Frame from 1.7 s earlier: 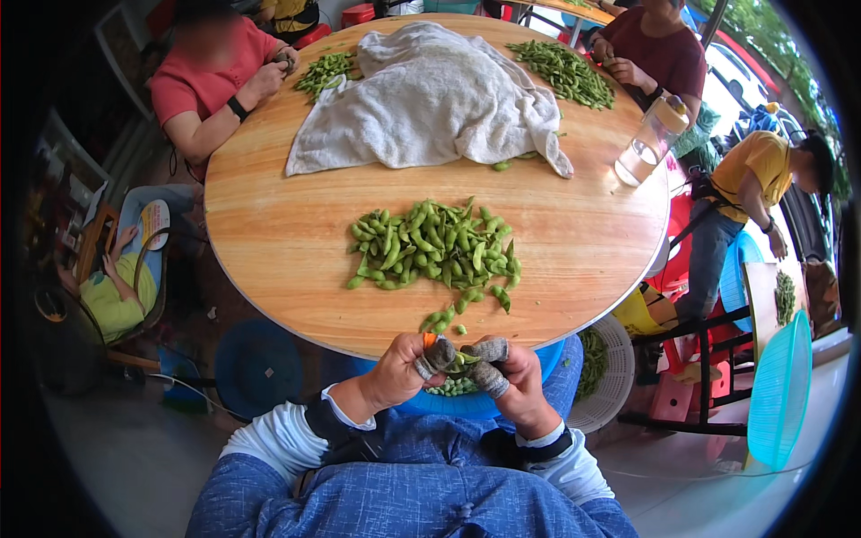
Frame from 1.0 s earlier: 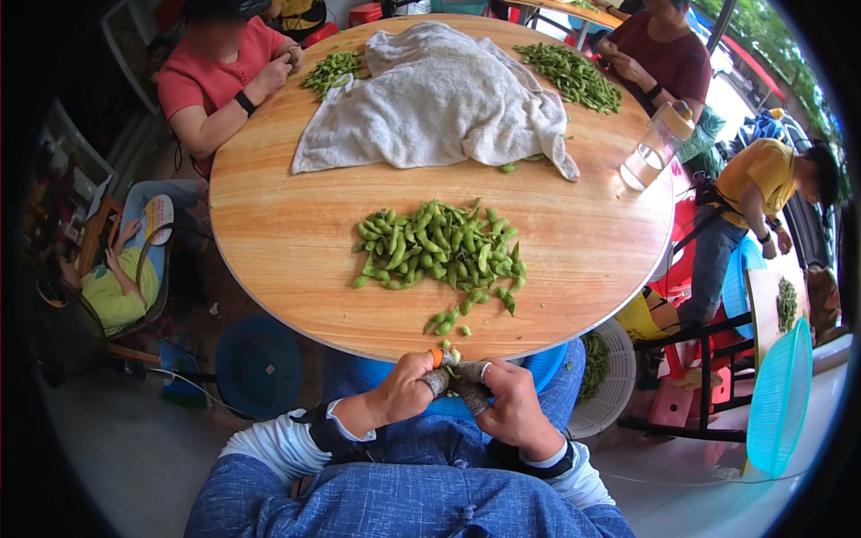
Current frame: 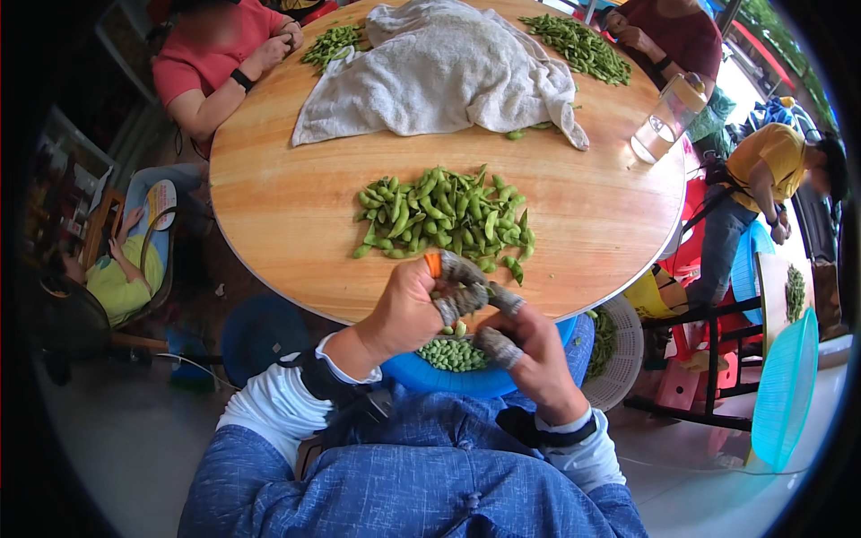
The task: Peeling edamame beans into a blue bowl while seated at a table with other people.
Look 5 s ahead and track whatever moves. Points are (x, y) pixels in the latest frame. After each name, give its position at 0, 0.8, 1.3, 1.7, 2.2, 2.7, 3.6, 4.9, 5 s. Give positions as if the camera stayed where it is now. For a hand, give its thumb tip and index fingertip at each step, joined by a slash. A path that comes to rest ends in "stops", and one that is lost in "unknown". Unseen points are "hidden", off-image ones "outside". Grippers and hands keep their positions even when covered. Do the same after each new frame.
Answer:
green edamame pod: (453, 301) (479, 314) (492, 339) (492, 343) (492, 348) (494, 341) (481, 358) (476, 350) (473, 350)
left hand: (476, 296)/(476, 286) (478, 324)/(479, 336) (484, 366)/(485, 359) (480, 371)/(482, 366) (480, 376)/(481, 372) (478, 363)/(480, 349) (470, 351)/(480, 355) (469, 357)/(474, 346) (465, 354)/(474, 345)
right hand: (485, 334)/(480, 304) (508, 335)/(511, 311) (507, 358)/(496, 347) (503, 365)/(494, 357) (500, 366)/(490, 352) (501, 360)/(491, 344) (490, 375)/(488, 358) (487, 365)/(484, 349) (483, 365)/(483, 352)

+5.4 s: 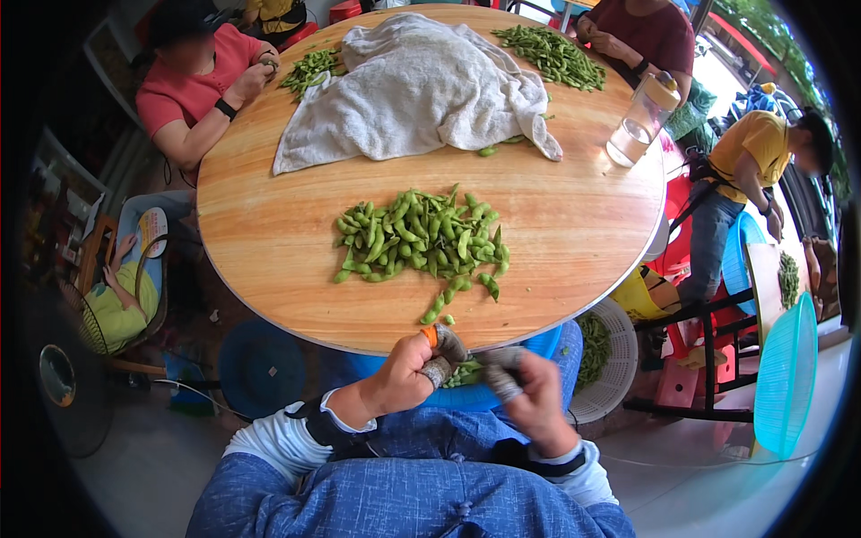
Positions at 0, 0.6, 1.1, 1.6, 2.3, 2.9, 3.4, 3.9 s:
green edamame pod: (433, 312) (433, 312) (441, 307) (466, 343) (465, 351) (462, 347) (465, 337) (459, 343)
left hand: (445, 363)/(459, 357) (431, 371)/(438, 360) (435, 316)/(426, 300) (460, 355)/(457, 352) (459, 363)/(456, 359) (449, 360)/(455, 351) (458, 347)/(460, 343) (451, 350)/(457, 354)
right hand: (490, 372)/(486, 362) (486, 347)/(479, 326) (514, 335)/(509, 314) (481, 362)/(467, 347) (476, 362)/(466, 351) (478, 361)/(468, 343) (471, 346)/(463, 334) (473, 365)/(466, 347)

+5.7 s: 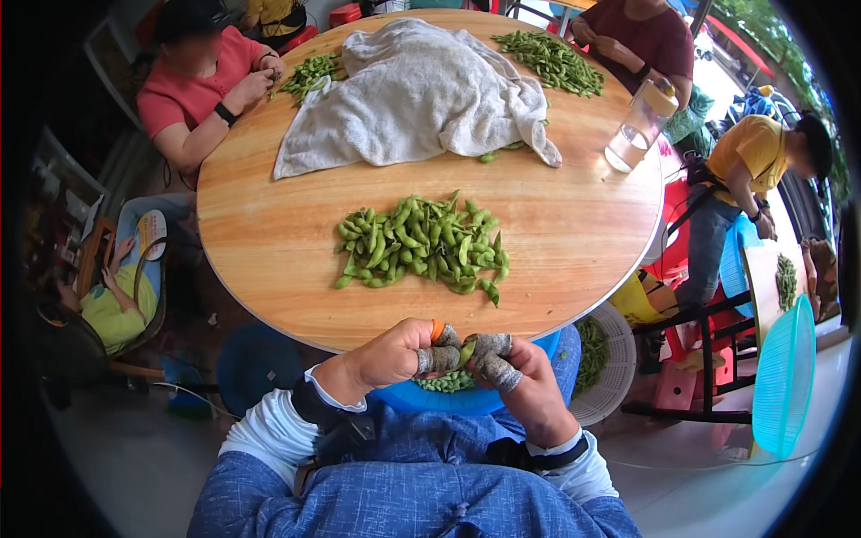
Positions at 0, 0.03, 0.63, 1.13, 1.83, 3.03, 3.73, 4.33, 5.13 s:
green edamame pod: (467, 352) (466, 354) (469, 363) (472, 356) (470, 362) (587, 295) stops
long green edamame pod: (490, 291) (490, 291) (490, 291) (490, 291) hidden (478, 298) (478, 353) (477, 361) (471, 355)
left hand: (460, 357)/(453, 366) (460, 359)/(452, 367) (463, 369)/(460, 373) (471, 380)/(465, 366) (460, 368)/(453, 383) (456, 362)/(465, 363) (468, 353)/(467, 372) (460, 376)/(457, 387) (459, 371)/(457, 377)
right hand: (484, 362)/(471, 350) (484, 362)/(471, 352) (484, 374)/(473, 361) (481, 365)/(473, 351) (481, 375)/(473, 364) (504, 310)/(508, 293) (502, 371)/(489, 357) (489, 370)/(480, 362) (475, 362)/(468, 352)

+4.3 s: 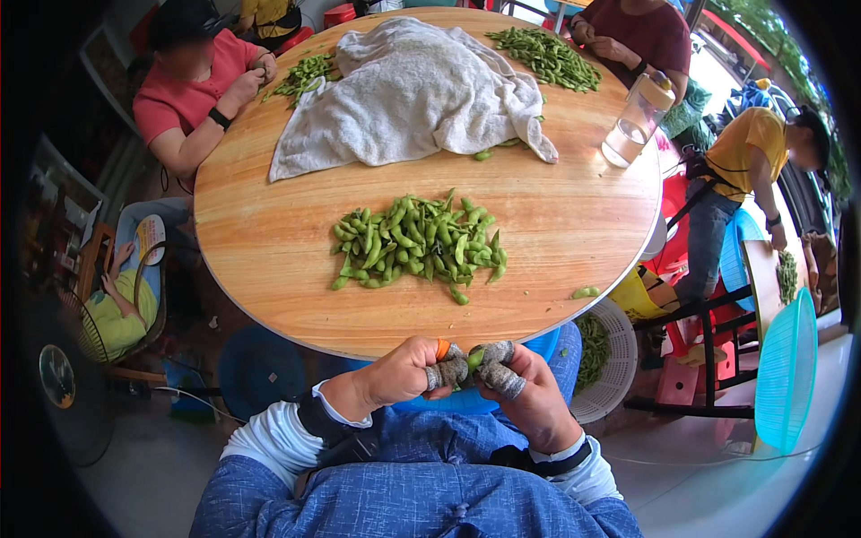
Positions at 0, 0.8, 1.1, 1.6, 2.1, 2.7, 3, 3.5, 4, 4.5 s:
long green edamame pod: (474, 360) (469, 355) (468, 350) (464, 350) (457, 352) (472, 345) (472, 350) (471, 354) (472, 356) (469, 343)
left hand: (459, 376)/(455, 386) (457, 371)/(455, 376) (444, 373)/(453, 348) (461, 366)/(458, 355) (444, 336)/(452, 356) (462, 362)/(465, 352) (463, 373)/(466, 372) (461, 379)/(465, 375) (467, 387)/(470, 383) (443, 370)/(446, 348)
right hand: (487, 370)/(478, 361) (473, 361)/(466, 351) (478, 359)/(469, 347) (480, 357)/(470, 343) (472, 359)/(467, 351) (487, 352)/(479, 342) (487, 364)/(476, 352) (481, 376)/(470, 358) (478, 376)/(469, 360) (472, 361)/(462, 347)

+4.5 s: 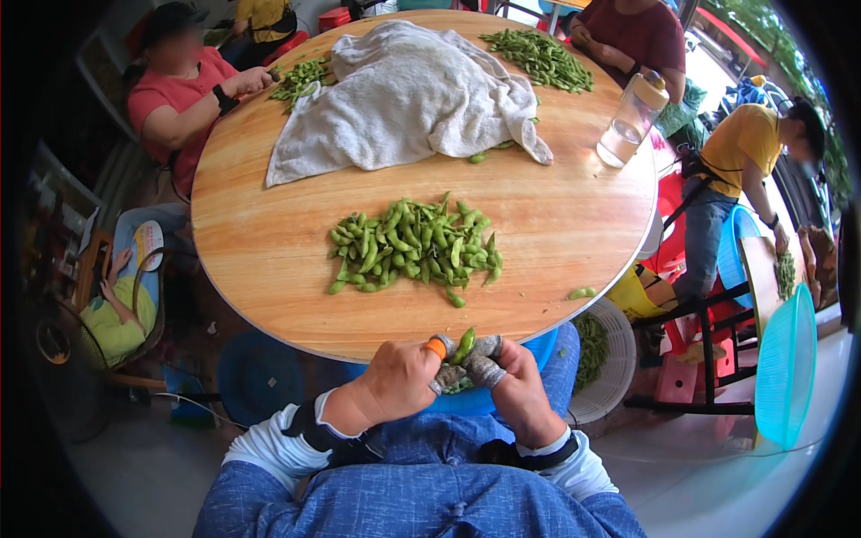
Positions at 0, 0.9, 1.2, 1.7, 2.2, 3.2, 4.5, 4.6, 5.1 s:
long green edamame pod: (464, 346) (457, 347) (459, 346) (447, 359) hidden hidden hidden hidden hidden
green edamame pod: (455, 299) (455, 299) (455, 299) (455, 299) (455, 299) (458, 348) (461, 359) (455, 363) (494, 325)
left hand: (440, 373)/(442, 350) (453, 356)/(458, 350) (455, 358)/(458, 344) (444, 366)/(453, 358) (446, 341)/(448, 332) (449, 353)/(447, 335) (451, 360)/(455, 364) (446, 358)/(451, 361) (446, 341)/(446, 314)
right hand: (468, 363)/(458, 350) (466, 370)/(466, 360) (471, 367)/(470, 354) (461, 382)/(460, 371) (588, 346)/(594, 332) (473, 358)/(461, 352) (466, 374)/(469, 368) (460, 378)/(462, 369) (514, 323)/(498, 326)

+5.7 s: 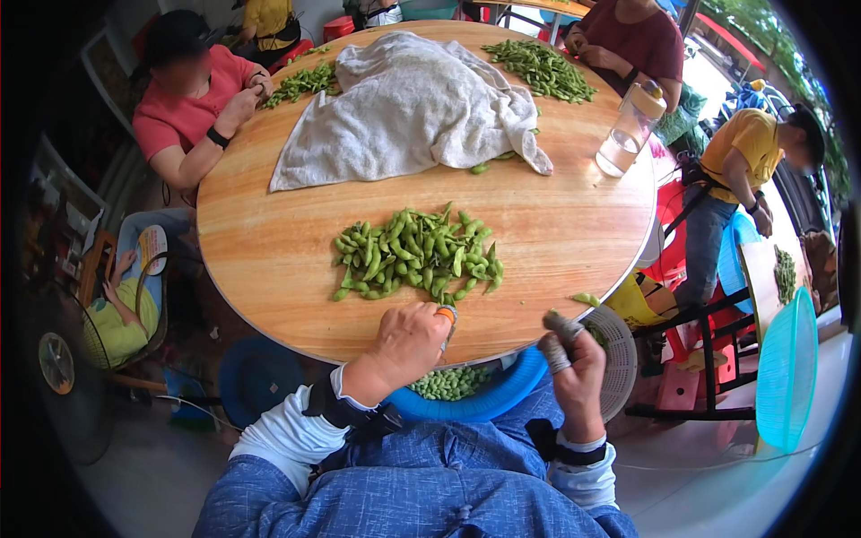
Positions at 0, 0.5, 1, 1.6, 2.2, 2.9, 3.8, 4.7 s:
green edamame pod: (530, 324) (557, 318) stops
green edamame pod: hidden hidden (445, 366) (469, 366) (470, 366) (467, 362) (456, 361) (484, 352)
left hand: (448, 334)/(443, 319) (441, 337)/(443, 328) (449, 343)/(456, 371) (454, 380)/(447, 361) (451, 381)/(446, 362) (453, 367)/(449, 354) (449, 355)/(459, 356) (464, 370)/(468, 352)
right hand: (548, 338)/(549, 320) (448, 364)/(441, 344) (482, 353)/(474, 327) (491, 369)/(476, 368) (486, 372)/(475, 371) (481, 372)/(472, 360) (471, 382)/(467, 366) (507, 354)/(494, 353)

